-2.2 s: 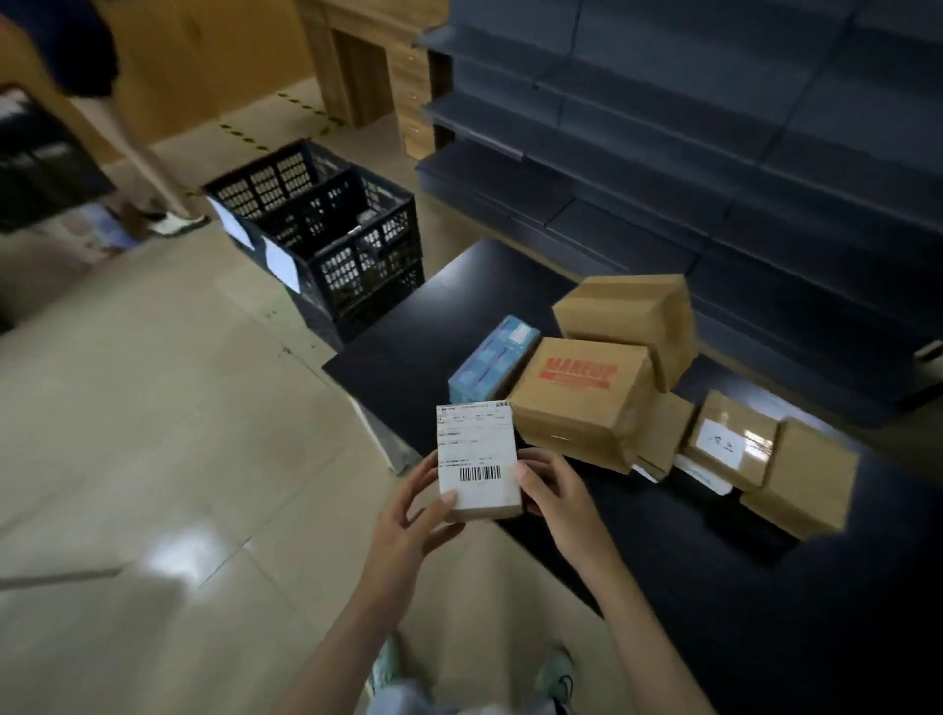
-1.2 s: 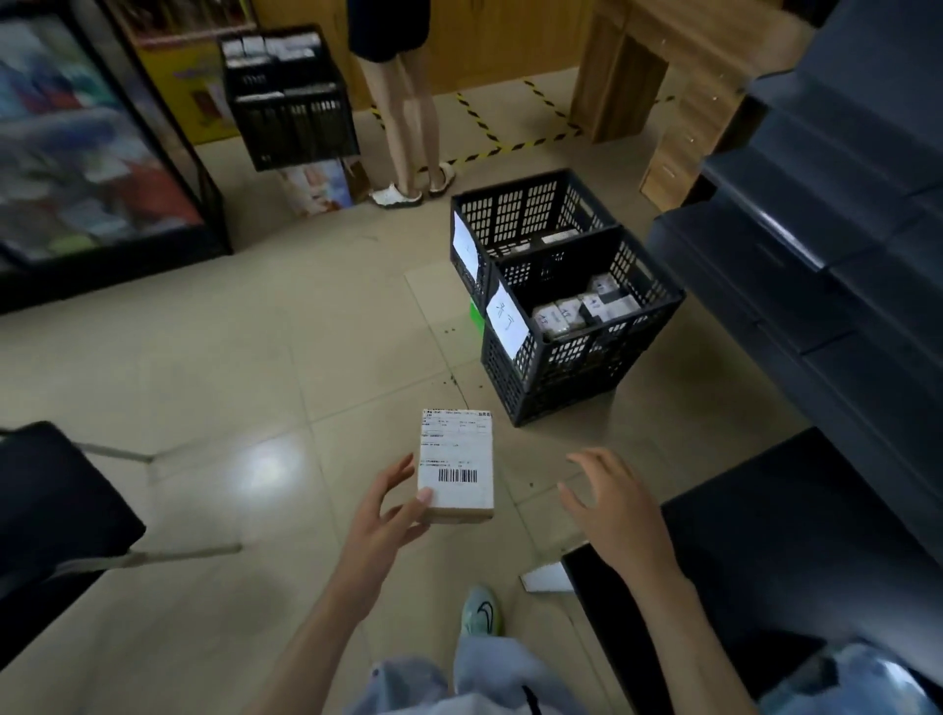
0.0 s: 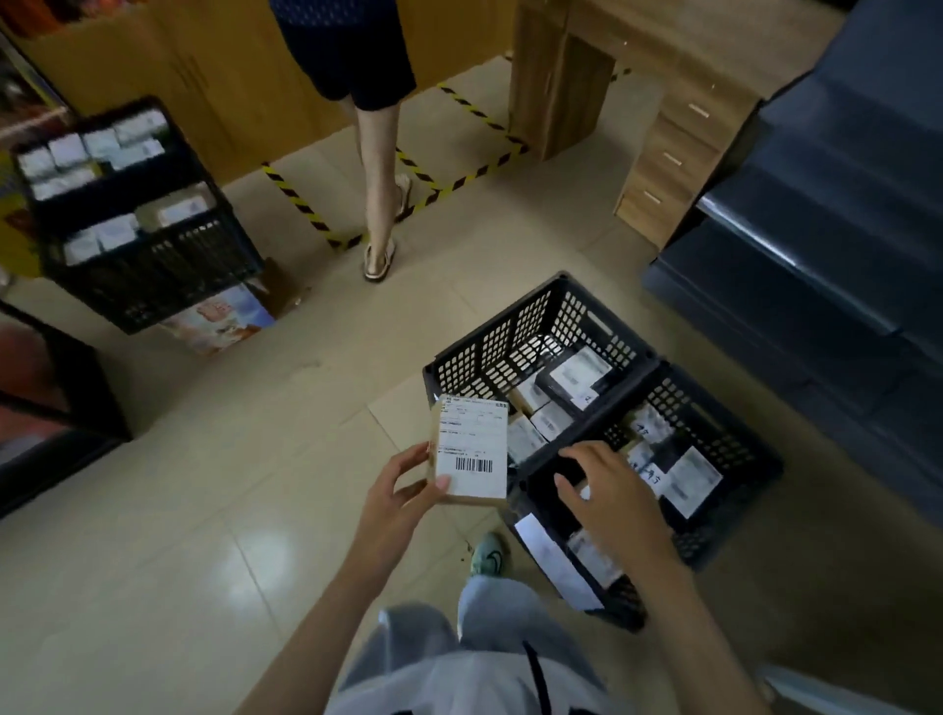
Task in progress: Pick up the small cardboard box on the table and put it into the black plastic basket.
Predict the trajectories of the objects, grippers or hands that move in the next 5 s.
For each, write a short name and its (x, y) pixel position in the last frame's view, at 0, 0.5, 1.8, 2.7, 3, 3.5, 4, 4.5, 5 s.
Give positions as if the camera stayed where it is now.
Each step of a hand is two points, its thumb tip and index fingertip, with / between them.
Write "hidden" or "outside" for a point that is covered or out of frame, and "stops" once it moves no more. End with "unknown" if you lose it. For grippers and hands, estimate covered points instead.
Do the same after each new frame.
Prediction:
small cardboard box with white shipping label: (471, 448) (491, 339) (506, 400) (495, 411) (495, 408) (496, 401) stops
left hand: (446, 479)/(431, 448) (467, 346)/(465, 328) (490, 400)/(498, 384) (500, 415)/(494, 401) (498, 416)/(490, 398) (489, 369)/(500, 357) (444, 352)/(459, 343) (427, 360)/(442, 349) (434, 354)/(442, 356)
right hand: (561, 475)/(566, 457) (552, 386)/(562, 380) (546, 429)/(557, 422) (533, 434)/(544, 428) (536, 432)/(546, 424) (546, 404)/(559, 394) (497, 412)/(514, 407) (477, 409)/(494, 398) (468, 406)/(491, 390)

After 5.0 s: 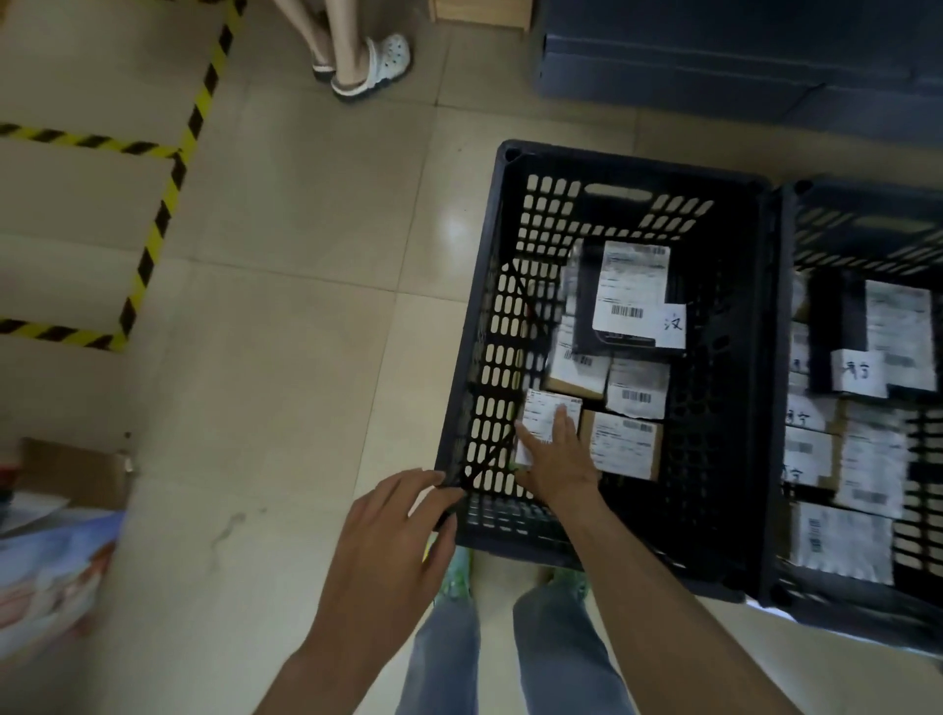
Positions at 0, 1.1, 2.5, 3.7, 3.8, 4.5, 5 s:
small cardboard box with white shipping label: (548, 427) (794, 658) hidden hidden hidden hidden hidden
left hand: (445, 521)/(456, 497) outside unknown
right hand: (514, 467)/(522, 414) outside unknown

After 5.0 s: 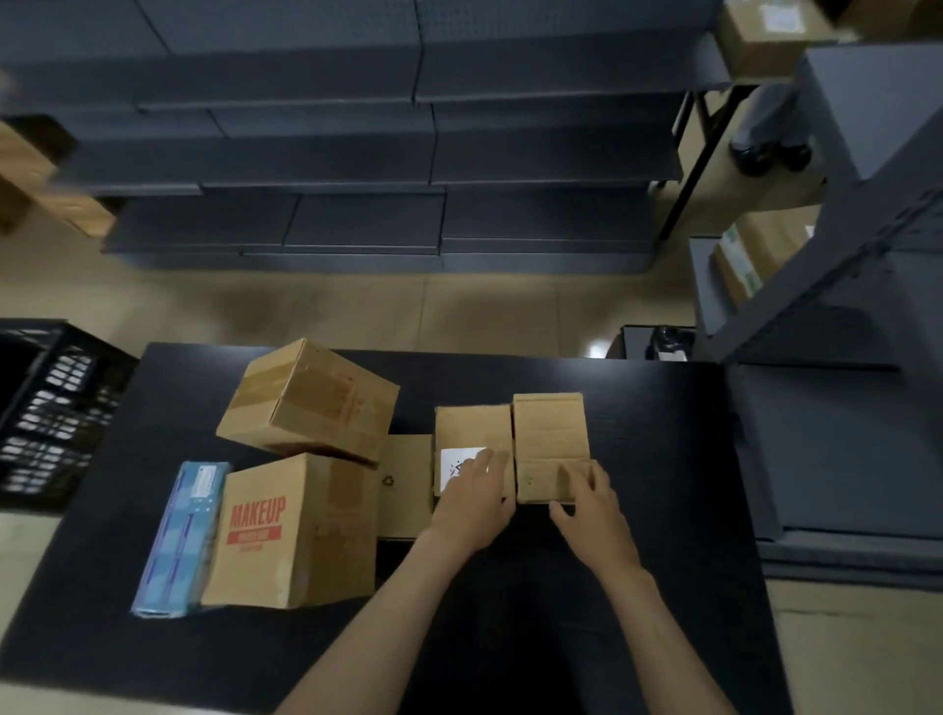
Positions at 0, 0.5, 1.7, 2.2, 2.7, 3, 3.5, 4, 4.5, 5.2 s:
taped brown cardboard box with barcode label: (551, 445) (572, 454) (493, 487) (497, 501) (480, 486) (476, 507) (473, 510) (463, 513) (467, 507) (472, 508)
left hand: (512, 497)/(507, 454) (572, 506)/(570, 455) (490, 556)/(441, 482) (472, 531)/(436, 464) (457, 503)/(425, 453) (430, 522)/(416, 476) (424, 521)/(423, 475) (422, 527)/(423, 483) (424, 522)/(417, 479) (428, 530)/(422, 470)
right hand: (552, 504)/(560, 468) (579, 500)/(606, 466) (527, 522)/(536, 491) (488, 536)/(539, 481) (483, 538)/(527, 479) (505, 526)/(518, 480) (486, 540)/(508, 477) (485, 547)/(502, 499) (500, 542)/(513, 501) (510, 534)/(512, 509)

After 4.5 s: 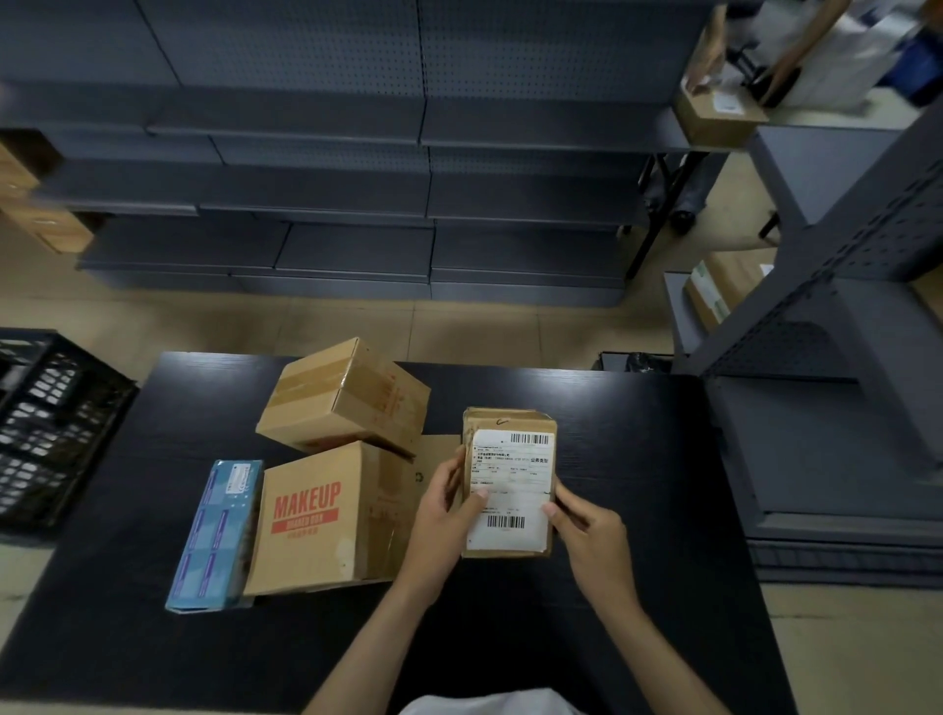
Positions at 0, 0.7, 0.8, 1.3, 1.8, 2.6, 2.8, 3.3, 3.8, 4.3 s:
taped brown cardboard box with barcode label: (510, 488) (516, 488) (517, 490) (508, 484) (479, 484) (479, 485) (474, 498) (508, 504) (536, 560) (423, 705)
left hand: (488, 490)/(475, 456) (492, 497)/(482, 446) (492, 496)/(485, 448) (494, 494)/(475, 453) (523, 508)/(436, 448) (513, 515)/(453, 453) (516, 534)/(434, 462) (502, 555)/(459, 487) (528, 624)/(490, 553) outside
right hand: (548, 511)/(556, 476) (558, 502)/(559, 481) (558, 505)/(561, 486) (551, 509)/(549, 487) (530, 510)/(518, 486) (536, 530)/(530, 491) (524, 546)/(525, 505) (544, 554)/(555, 496) (580, 594)/(580, 530) outside/(467, 644)

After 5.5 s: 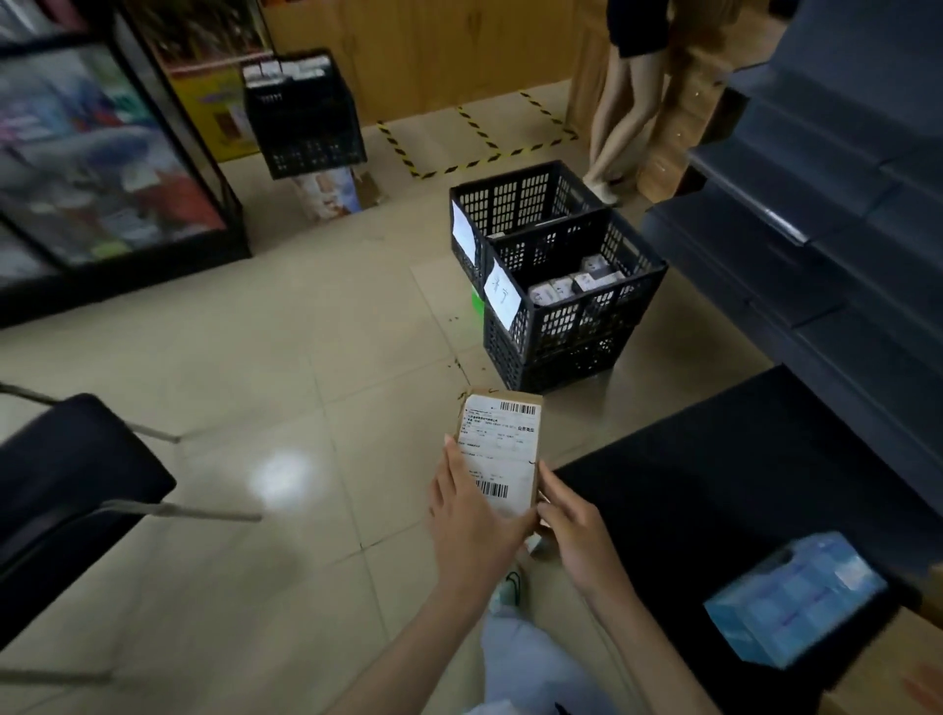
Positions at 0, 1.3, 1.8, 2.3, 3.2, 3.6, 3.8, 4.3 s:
taped brown cardboard box with barcode label: (498, 451) (411, 144) (464, 121) (513, 144) (540, 203) (540, 214) stops
left hand: (544, 504)/(443, 439) (416, 155)/(386, 132) (463, 131)/(447, 103) (508, 144)/(505, 131) (535, 213)/(536, 188) (536, 225)/(540, 200) (535, 227)/(541, 207) (529, 226)/(538, 212)
right hand: (543, 508)/(538, 456) (480, 177)/(495, 172) (501, 148)/(513, 149) (517, 158)/(526, 161) (524, 211)/(528, 213) (526, 204)/(528, 209) (522, 211)/(528, 209) (521, 215)/(524, 216)

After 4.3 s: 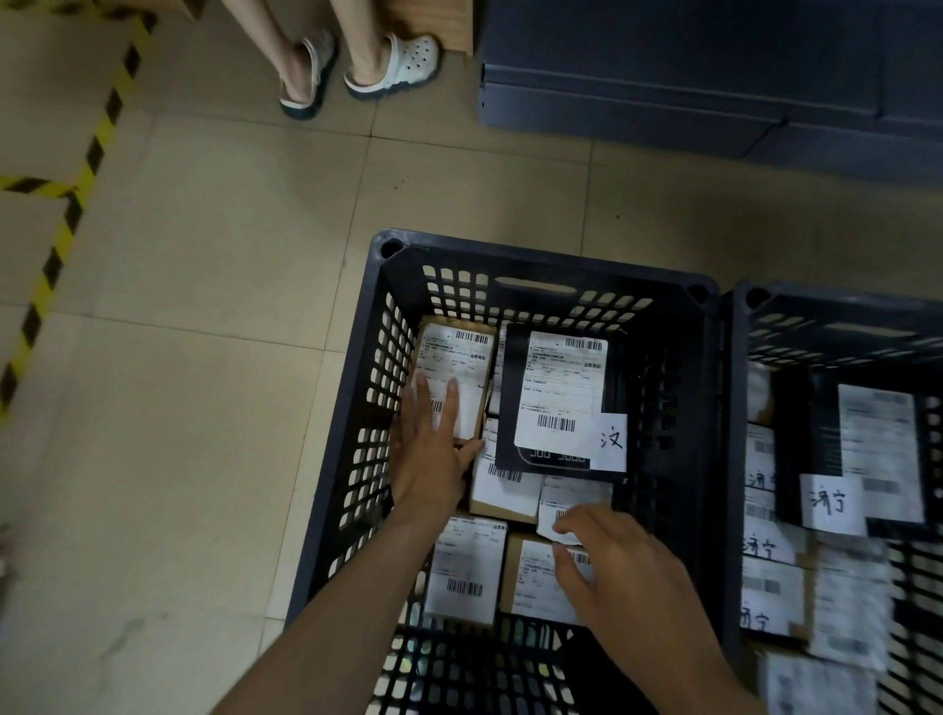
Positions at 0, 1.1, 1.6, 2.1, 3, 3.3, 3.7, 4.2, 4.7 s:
left hand: (480, 438)/(449, 377) (424, 494)/(429, 418) (423, 505)/(436, 432) outside/(439, 670) unknown
right hand: (555, 557)/(553, 538) (467, 461)/(453, 396) (496, 477)/(475, 413) outside/(771, 706) unknown

